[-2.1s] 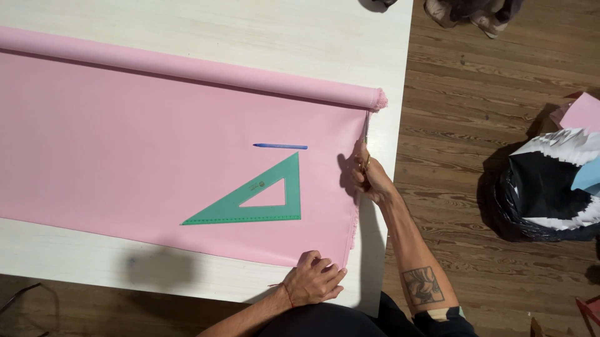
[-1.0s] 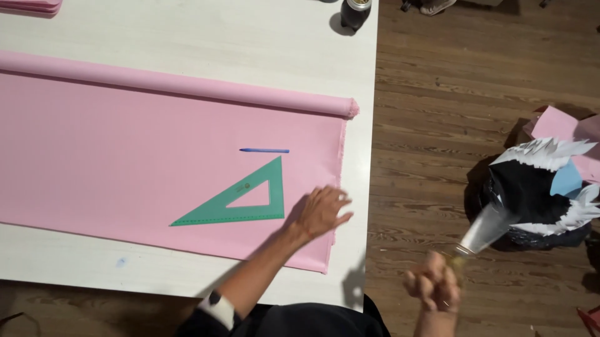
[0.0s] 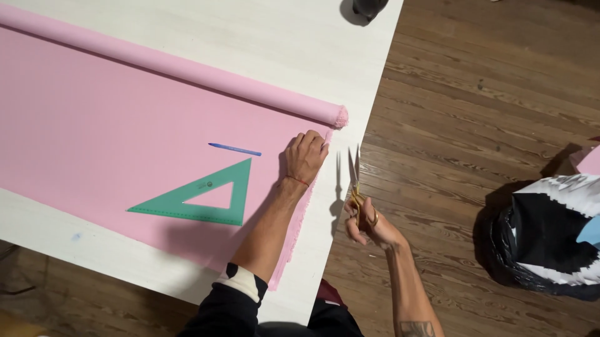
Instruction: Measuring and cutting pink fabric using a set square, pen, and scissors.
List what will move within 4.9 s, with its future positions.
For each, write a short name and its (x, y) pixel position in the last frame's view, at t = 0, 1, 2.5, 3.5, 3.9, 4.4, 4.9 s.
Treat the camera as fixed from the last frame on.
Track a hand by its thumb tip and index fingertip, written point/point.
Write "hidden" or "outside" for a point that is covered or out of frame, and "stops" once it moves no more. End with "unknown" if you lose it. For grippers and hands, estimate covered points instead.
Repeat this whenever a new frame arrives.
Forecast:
gold-handled scissors: (355, 190) (351, 135) (390, 208) (453, 201) (435, 190) (446, 248) (445, 242)
thin frayed strip of pink fabric: (303, 212) (305, 205) (311, 226) (418, 177) hidden hidden hidden
left hand: (330, 149)/(321, 142) (326, 145)/(323, 146) (320, 161)/(321, 165) (314, 221)/(317, 215) (296, 228)/(300, 223) (332, 194)/(322, 163) (378, 307)/(392, 280)
right hand: (371, 198)/(352, 214) (365, 162)/(356, 169) (363, 189)/(358, 190) (407, 181)/(419, 183) (388, 180)/(386, 179) (417, 235)/(412, 234) (435, 231)/(424, 231)

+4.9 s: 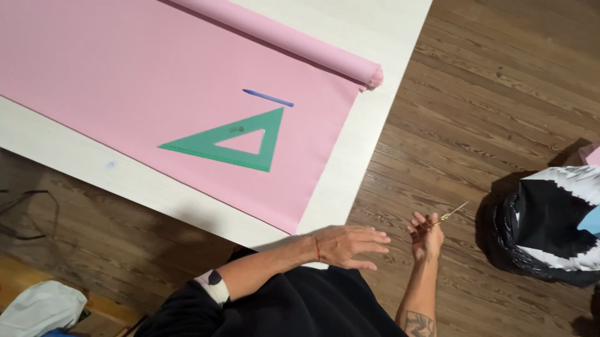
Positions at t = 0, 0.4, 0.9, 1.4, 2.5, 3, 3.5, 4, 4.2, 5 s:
gold-handled scissors: (444, 217) (403, 187) (262, 144) (240, 142) (196, 165) (36, 68) outside stops
blue ballpoint pen: (268, 97) (268, 97) (268, 97) (268, 97) (268, 97) (268, 97) (268, 97) (224, 104) (227, 134) (216, 179)
green set square: (237, 141) (223, 148) (191, 152) (184, 151) stops
left hand: (370, 272)/(387, 249) (258, 188)/(262, 170) (215, 195)/(223, 175) (215, 201)/(226, 174) (265, 195)/(276, 171) (144, 101)/(140, 86) (163, 111)/(156, 94) (214, 105)/(214, 100) (212, 138)/(217, 130) (169, 176)/(166, 139)
right hand: (436, 215)/(425, 216) (414, 195)/(403, 188) (306, 168)/(313, 164) (296, 165)/(305, 161) (265, 192)/(281, 178) (220, 194)/(223, 184) (223, 205)/(234, 192) (224, 224)/(236, 208) (224, 211)/(236, 197) (218, 193)/(222, 198)

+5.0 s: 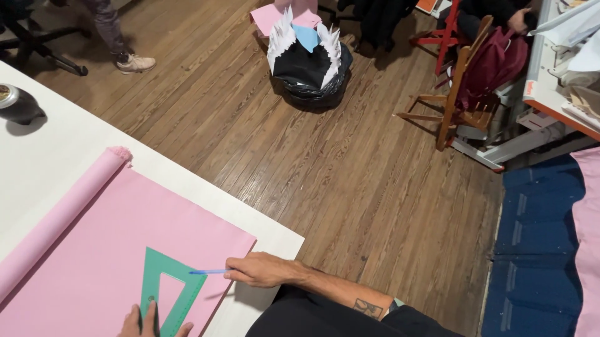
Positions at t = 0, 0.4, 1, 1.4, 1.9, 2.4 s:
blue ballpoint pen: (214, 271) (213, 271) (232, 244) (237, 234) (209, 250) (227, 216)
green set square: (169, 295) (170, 284) (172, 264) (140, 254) (77, 273) (77, 273)
left hand: (185, 324)/(148, 305) (192, 308)/(163, 292) (200, 270)/(188, 262) (170, 264)/(159, 257) (107, 309)/(73, 308) (99, 325)/outside
right hand: (227, 276)/(235, 276) (227, 276)/(236, 275) (242, 250)/(247, 249) (248, 243)/(257, 249) (220, 255)/(232, 261) (236, 227)/(239, 231)

